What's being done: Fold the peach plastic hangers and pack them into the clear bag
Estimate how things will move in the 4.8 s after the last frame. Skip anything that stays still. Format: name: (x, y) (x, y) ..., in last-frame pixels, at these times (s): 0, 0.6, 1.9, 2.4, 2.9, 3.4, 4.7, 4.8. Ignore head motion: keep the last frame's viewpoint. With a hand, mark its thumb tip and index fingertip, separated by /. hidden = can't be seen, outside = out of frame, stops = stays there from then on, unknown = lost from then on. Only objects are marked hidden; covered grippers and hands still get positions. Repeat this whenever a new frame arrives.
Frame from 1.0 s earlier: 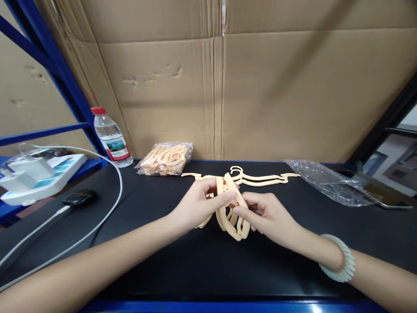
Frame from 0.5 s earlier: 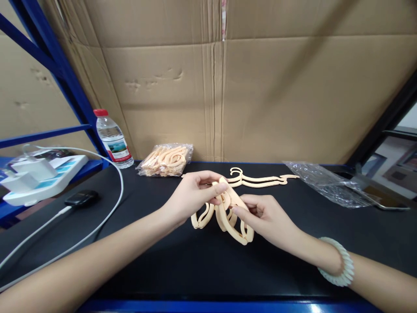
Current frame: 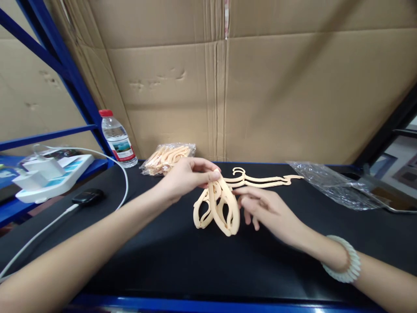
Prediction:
peach folding hanger: (224, 205) (205, 206) stops
peach folding hanger: (244, 177) (244, 177) (244, 177) (244, 177) (245, 177) (245, 177) (250, 157) (251, 156)
left hand: (223, 176)/(220, 175) (217, 187)/(216, 184) (200, 168)/(202, 170) (202, 176)/(208, 173) (200, 175)/(205, 170) (200, 177)/(204, 174) (203, 164)/(208, 163) (202, 162)/(207, 161)
right hand: (239, 200)/(233, 201) (252, 179)/(246, 191) (273, 160)/(268, 171) (285, 170)/(281, 172) (291, 174)/(286, 177) (290, 173)/(284, 175) (290, 157)/(284, 157) (290, 157)/(284, 156)

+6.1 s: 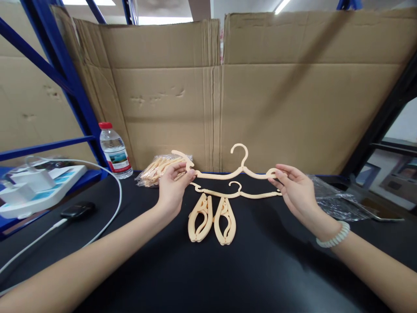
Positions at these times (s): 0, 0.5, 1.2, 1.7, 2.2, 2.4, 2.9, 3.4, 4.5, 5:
peach folding hanger: (242, 169) (239, 164) (237, 204) (238, 209) (240, 209) (239, 213) (233, 229) (235, 228) (225, 219) (226, 219)
left hand: (196, 171)/(188, 165) (217, 188)/(214, 172) (229, 197)/(227, 192) (231, 201)/(230, 192) (233, 203)/(232, 197) (233, 205)/(232, 199) (234, 202)/(232, 196) (237, 202)/(233, 196) (231, 199)/(227, 200) (208, 185)/(210, 187)
right hand: (275, 169)/(277, 167) (273, 173)/(277, 171) (249, 193)/(247, 170) (243, 201)/(244, 176) (246, 203)/(248, 177) (243, 209)/(241, 181) (234, 221)/(229, 185) (235, 218)/(228, 188) (265, 173)/(258, 184) (279, 164)/(273, 172)

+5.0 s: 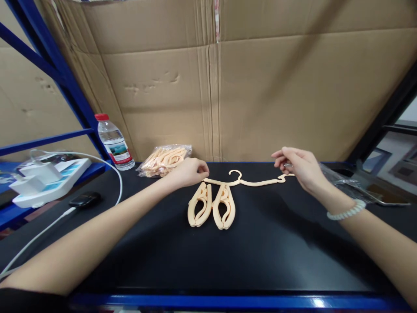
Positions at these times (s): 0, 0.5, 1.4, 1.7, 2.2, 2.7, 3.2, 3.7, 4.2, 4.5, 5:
peach folding hanger: (239, 182) (238, 182) (242, 155) (239, 157) (241, 165) (244, 166) (241, 168) (239, 165) (234, 191) (233, 187) (235, 185)
left hand: (206, 174)/(208, 176) (203, 178)/(206, 176) (203, 166)/(205, 162) (201, 160)/(201, 156) (206, 165)/(194, 165) (207, 169)/(192, 169) (204, 167)/(191, 164) (204, 166)/(199, 160) (224, 179)/(218, 173) (223, 178)/(217, 170) (226, 181)/(219, 171)
right hand: (278, 150)/(272, 160) (275, 184)/(266, 178) (280, 156)/(275, 156) (271, 157)/(268, 157) (274, 158)/(289, 154) (276, 156)/(299, 139) (272, 159)/(277, 154) (270, 159)/(275, 154) (248, 178)/(244, 175) (243, 186)/(241, 186) (247, 185)/(245, 186)

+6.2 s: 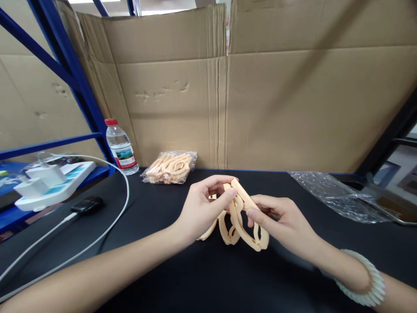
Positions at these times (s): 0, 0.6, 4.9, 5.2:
peach folding hanger: (209, 231) (209, 231) (205, 208) (208, 203)
peach folding hanger: (227, 226) (227, 226) (227, 226) (230, 209)
peach folding hanger: (248, 216) (239, 187) hidden (252, 207)
left hand: (240, 190)/(238, 182) (243, 169)/(241, 165) (213, 268)/(229, 218) (227, 256)/(237, 212)
right hand: (246, 211)/(250, 226) (264, 184)/(250, 190) unknown

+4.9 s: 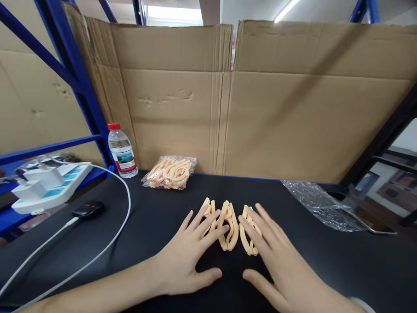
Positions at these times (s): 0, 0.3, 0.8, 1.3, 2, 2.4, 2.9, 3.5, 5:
peach folding hanger: (207, 216) (208, 211) (216, 184) (215, 189) stops
peach folding hanger: (227, 225) (230, 218) (232, 190) stops
peach folding hanger: hidden (250, 216) (248, 190) (249, 195) (249, 195) (249, 195) (249, 195) (250, 194) (291, 239)
peach folding hanger: (207, 221) (209, 216) (217, 187) hidden hidden hidden hidden hidden hidden
peach folding hanger: hidden (229, 224) (232, 195) hidden hidden hidden hidden hidden hidden
clear plastic bag: (323, 205) (323, 205) (323, 205) (318, 199) (240, 249) (244, 252) (244, 259) (245, 253) (245, 253)
left hand: (214, 272)/(229, 226) (226, 260)/(236, 220) (231, 208)/(235, 185) (210, 230)/(224, 212) (236, 269)/(234, 236) (226, 283)/(236, 250) (218, 296)/(229, 260) (218, 287)/(227, 261) (225, 290)/(231, 263)

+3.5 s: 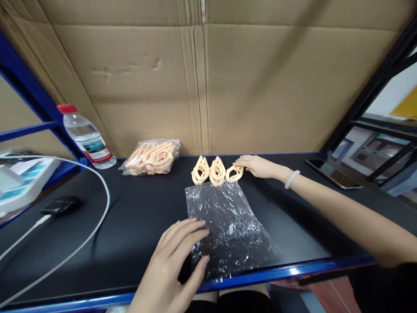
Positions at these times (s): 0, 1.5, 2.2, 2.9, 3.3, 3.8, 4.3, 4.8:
peach folding hanger: (235, 171) (271, 205) (292, 215) (273, 267) (266, 260) (225, 232) (202, 236) (196, 233)
clear plastic bag: (227, 226) (227, 226) (227, 226) (222, 218) (221, 221) (225, 229) stops
left hand: (203, 256)/(210, 233) (210, 257)/(214, 234) (211, 258)/(217, 236) (225, 276)/(231, 247) (240, 285)/(243, 248) (216, 281)/(220, 241) (208, 275)/(189, 220) (205, 274)/(189, 219)
right hand: (246, 166)/(232, 166) (290, 212)/(282, 209) (319, 231)/(308, 220) (310, 289)/(299, 265) (297, 286)/(288, 269) (245, 251)/(235, 241) (221, 260)/(209, 247) (215, 254)/(201, 244)

